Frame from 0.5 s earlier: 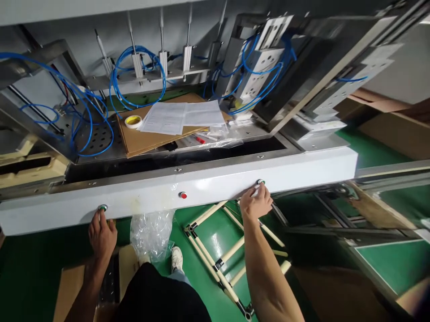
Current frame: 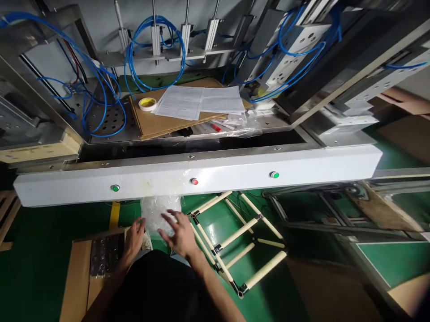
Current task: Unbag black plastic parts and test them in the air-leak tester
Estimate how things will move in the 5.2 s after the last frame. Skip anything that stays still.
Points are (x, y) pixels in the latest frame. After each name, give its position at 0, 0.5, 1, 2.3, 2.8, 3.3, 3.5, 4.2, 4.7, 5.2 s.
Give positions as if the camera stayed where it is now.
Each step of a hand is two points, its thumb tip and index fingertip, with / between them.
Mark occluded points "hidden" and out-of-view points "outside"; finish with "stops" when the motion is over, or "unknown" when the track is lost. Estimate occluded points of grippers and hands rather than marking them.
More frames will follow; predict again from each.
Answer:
large clear plastic bag: (160, 215) (158, 215) (159, 215) (151, 219) (152, 220) (158, 220) (161, 219) (167, 221) stops
left hand: (141, 218)/(140, 217) (144, 226)/(146, 228) (144, 229)/(145, 231) (137, 233)/(135, 236) (138, 232)/(134, 234) (145, 222)/(139, 216) (168, 213)/(167, 206) (176, 201)/(171, 206) stops
right hand: (163, 227)/(163, 212) (155, 215)/(151, 206) (145, 213)/(144, 206) (173, 215)/(175, 216) (173, 212)/(172, 212) (176, 214)/(173, 217) (176, 214)/(173, 217) (181, 209)/(177, 210) (181, 213)/(178, 215) (183, 206)/(177, 199)

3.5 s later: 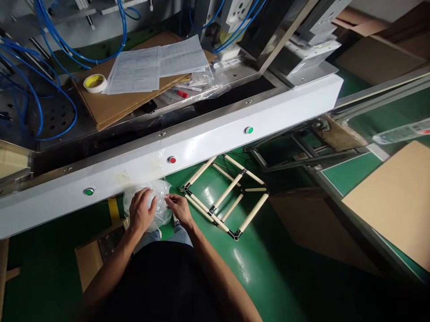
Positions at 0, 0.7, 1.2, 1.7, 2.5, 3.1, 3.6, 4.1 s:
left hand: (154, 196)/(153, 190) (159, 182)/(156, 189) (158, 184)/(153, 190) (159, 184)/(156, 191) (161, 181)/(160, 183) (147, 214)/(146, 211) unknown
right hand: (164, 195)/(163, 198) (168, 188)/(165, 189) (168, 192)/(166, 195) (168, 185)/(161, 180) (168, 179)/(164, 180) (172, 181)/(173, 179) (158, 200)/(159, 191) (161, 193)/(161, 187)

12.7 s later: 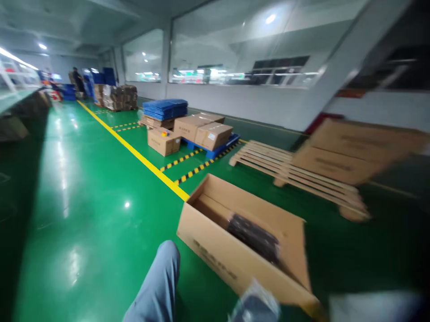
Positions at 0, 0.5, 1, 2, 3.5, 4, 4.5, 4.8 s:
black plastic part in clear bag: hidden outside outside outside (191, 255) (209, 282) (217, 284) (220, 288)

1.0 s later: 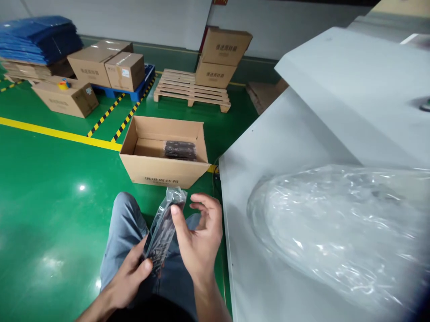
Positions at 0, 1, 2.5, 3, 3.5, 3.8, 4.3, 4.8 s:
black plastic part in clear bag: (161, 237) (151, 236) (127, 190) (146, 198) (152, 195) (156, 195) (150, 208) (143, 199)
left hand: (146, 256)/(153, 239) (140, 231)/(153, 233) (116, 198)/(144, 204) (136, 215)/(152, 210) (143, 219)/(152, 211) (149, 218)/(152, 217) (137, 211)/(149, 214) (135, 207)/(146, 213)
right hand: (177, 204)/(189, 195) (165, 213)/(174, 207) (148, 244)/(146, 239) (149, 229)/(148, 222) (157, 226)/(150, 225) (157, 226)/(152, 229) (165, 223)/(162, 228) (159, 227)/(153, 226)

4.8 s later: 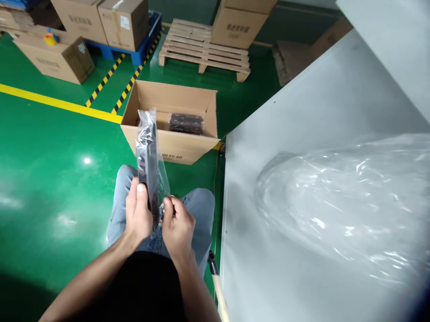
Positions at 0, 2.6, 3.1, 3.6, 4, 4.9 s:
black plastic part in clear bag: (150, 172) (166, 204) (157, 210) (160, 224) (158, 203) (155, 210)
left hand: (141, 180)/(153, 186) (156, 195)/(166, 197) (148, 199)/(155, 202) (146, 197)/(168, 216) (158, 199)/(158, 189) (154, 190)/(157, 196)
right hand: (167, 200)/(160, 199) (175, 183)/(176, 180) (196, 180)/(201, 174) (208, 174)/(200, 181) (187, 195)/(189, 188) (183, 201)/(180, 214)

